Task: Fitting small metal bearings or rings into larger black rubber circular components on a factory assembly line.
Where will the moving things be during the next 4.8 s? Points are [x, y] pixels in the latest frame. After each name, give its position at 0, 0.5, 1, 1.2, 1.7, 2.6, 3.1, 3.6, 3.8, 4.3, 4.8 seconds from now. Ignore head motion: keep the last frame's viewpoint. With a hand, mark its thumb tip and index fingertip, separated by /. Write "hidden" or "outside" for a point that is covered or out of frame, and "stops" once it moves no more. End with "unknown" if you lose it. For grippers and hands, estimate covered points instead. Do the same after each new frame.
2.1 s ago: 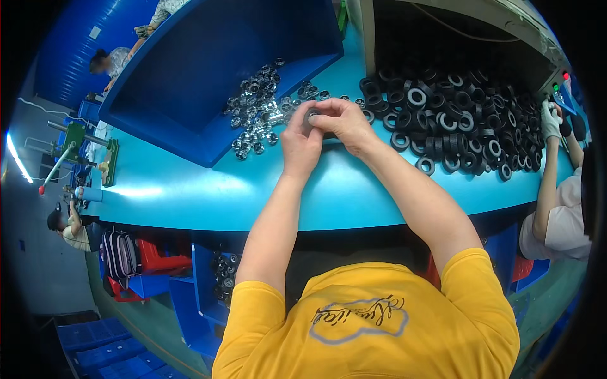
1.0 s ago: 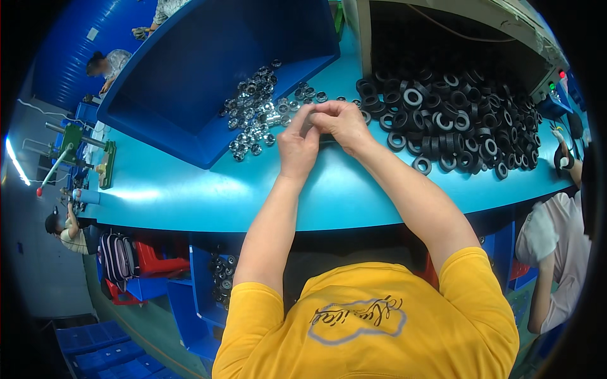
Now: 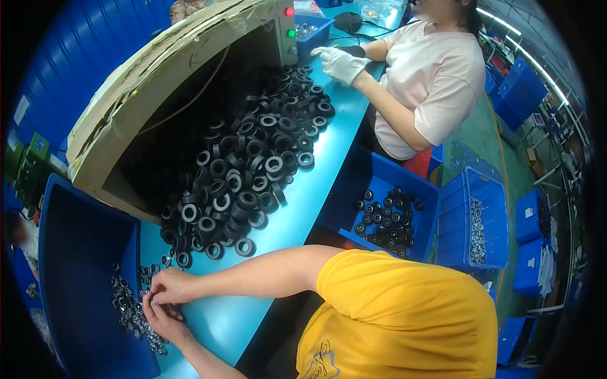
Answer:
left hand: [151, 301]/[150, 291] [158, 296]/[146, 287] [168, 293]/[152, 285] [164, 295]/[148, 287] [158, 296]/[149, 287] [167, 294]/[151, 288] [167, 295]/[151, 289] [161, 294]/[149, 283] [161, 297]/[152, 288] [164, 294]/[149, 287] [170, 292]/[150, 285]
right hand: [158, 300]/[160, 294] [155, 296]/[161, 292] [158, 294]/[159, 285] [157, 295]/[158, 289] [157, 293]/[161, 290] [157, 295]/[158, 289] [157, 294]/[157, 288] [154, 285]/[151, 285] [158, 289]/[150, 282] [159, 285]/[150, 280] [156, 282]/[149, 277]

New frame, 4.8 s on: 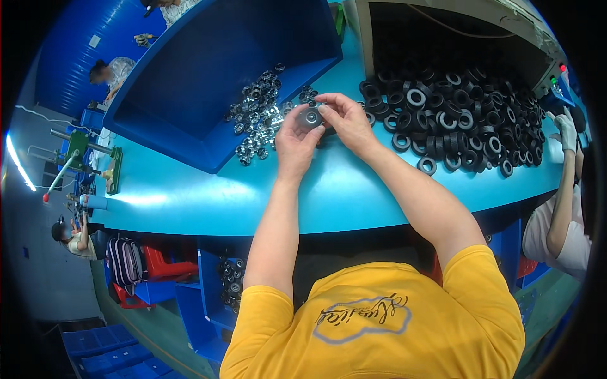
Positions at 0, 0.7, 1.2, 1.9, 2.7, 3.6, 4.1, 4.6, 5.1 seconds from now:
black rubber ring: [310, 118] [312, 120] [276, 151] hidden hidden hidden hidden hidden hidden
small metal bearing: [311, 117] [313, 119] [278, 149] hidden hidden hidden hidden hidden hidden
black rubber ring: hidden hidden hidden [365, 117] [361, 120] [326, 112] [325, 108] [317, 108] [316, 110]
small metal bearing: hidden hidden hidden hidden [366, 78] [343, 94] [338, 97] [327, 98] [325, 103]
left hand: [323, 129]/[309, 107] [326, 128]/[311, 110] [294, 153]/[274, 138] [264, 215]/[259, 205] [366, 132]/[358, 117] [341, 121]/[317, 96] [336, 119]/[325, 94] [327, 117]/[317, 93] [326, 117]/[321, 93]
right hand: [320, 110]/[315, 101] [324, 108]/[316, 101] [341, 92]/[334, 86] [365, 109]/[364, 100] [363, 84]/[368, 75] [337, 100]/[337, 86] [332, 101]/[332, 89] [332, 105]/[326, 90] [330, 109]/[324, 95]

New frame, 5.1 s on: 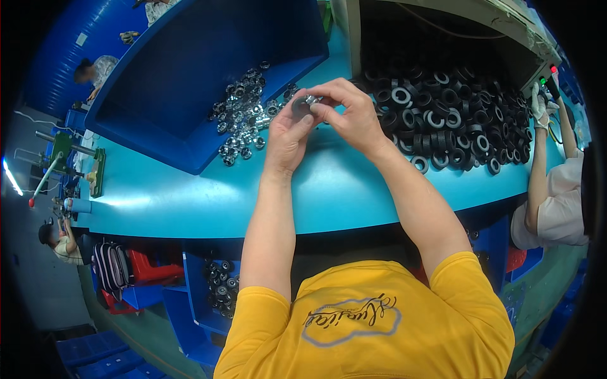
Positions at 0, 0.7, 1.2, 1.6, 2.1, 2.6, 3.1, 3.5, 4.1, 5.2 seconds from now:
black rubber ring: [302, 108] [306, 113] [301, 110] [300, 112] [307, 109] [310, 116] stops
small metal bearing: [311, 100] [307, 112] [304, 112] [302, 112] [310, 108] [313, 114] [312, 113] [313, 114] [309, 115] hidden
left hand: [312, 115]/[306, 91] [296, 107]/[308, 94] [304, 110]/[307, 99] [306, 111]/[306, 99] [316, 113]/[311, 97] [319, 120]/[311, 98] [320, 121]/[313, 101] [320, 121]/[314, 101] [317, 121]/[312, 102] [314, 124]/[308, 104]
right hand: [316, 107]/[310, 93] [315, 117]/[308, 105] [312, 109]/[309, 102] [309, 110]/[305, 109] [310, 109]/[308, 109] [311, 114]/[312, 107] [310, 112]/[305, 112] [308, 115]/[310, 108] stops

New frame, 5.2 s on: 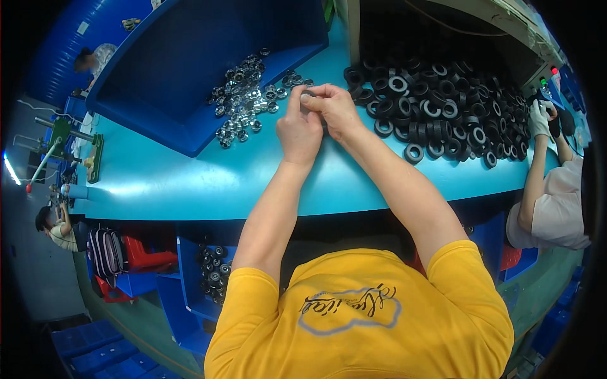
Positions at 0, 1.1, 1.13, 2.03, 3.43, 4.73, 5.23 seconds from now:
left hand: [310, 109]/[305, 90] [317, 104]/[309, 86] [318, 103]/[310, 86] [312, 103]/[306, 87] [316, 104]/[312, 85] [316, 109]/[315, 91] [324, 112]/[315, 89]
right hand: [301, 99]/[304, 94] [305, 97]/[305, 92] [305, 97]/[306, 92] [307, 97]/[305, 92] [314, 94]/[311, 92] [316, 101]/[316, 100] [314, 102]/[315, 99]

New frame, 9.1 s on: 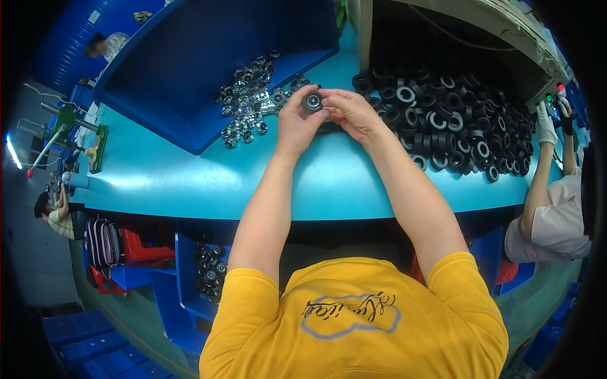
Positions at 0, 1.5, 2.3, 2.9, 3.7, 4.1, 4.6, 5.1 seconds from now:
left hand: [327, 112]/[318, 90] [304, 98]/[312, 93] [328, 107]/[314, 88] [324, 110]/[315, 88] [321, 112]/[315, 90] [324, 114]/[316, 89] [320, 107]/[313, 90] [288, 94]/[313, 89]
right hand: [322, 100]/[316, 96] [319, 98]/[317, 95] [320, 90]/[307, 97] [320, 90]/[312, 96] [320, 92]/[314, 99] [322, 91]/[315, 97] [322, 88]/[318, 90] [308, 118]/[306, 88]

